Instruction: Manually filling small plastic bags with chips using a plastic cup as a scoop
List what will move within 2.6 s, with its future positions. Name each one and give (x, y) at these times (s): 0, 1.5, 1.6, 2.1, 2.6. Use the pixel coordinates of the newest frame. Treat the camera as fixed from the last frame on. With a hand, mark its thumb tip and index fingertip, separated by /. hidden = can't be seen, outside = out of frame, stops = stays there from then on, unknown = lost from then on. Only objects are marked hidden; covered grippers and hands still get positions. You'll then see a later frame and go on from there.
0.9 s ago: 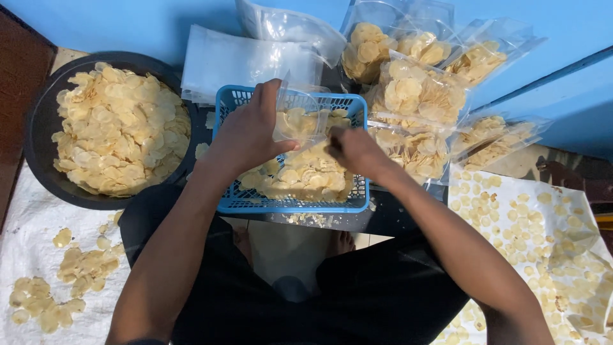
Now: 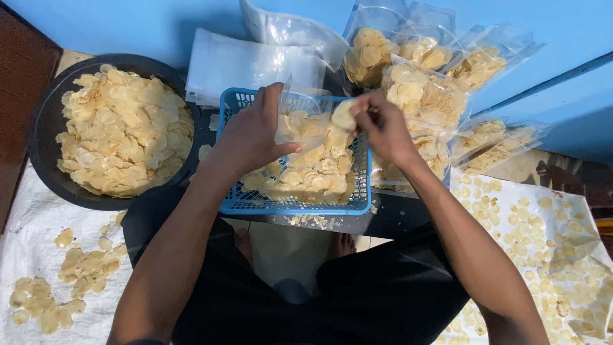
small stack of round yellow chips: (345, 115) (340, 124) (342, 121) (337, 93) hidden
right hand: (356, 109)/(354, 109) (344, 131)/(340, 111) (345, 132)/(341, 114) (342, 108)/(353, 67) (335, 154)/(330, 151)

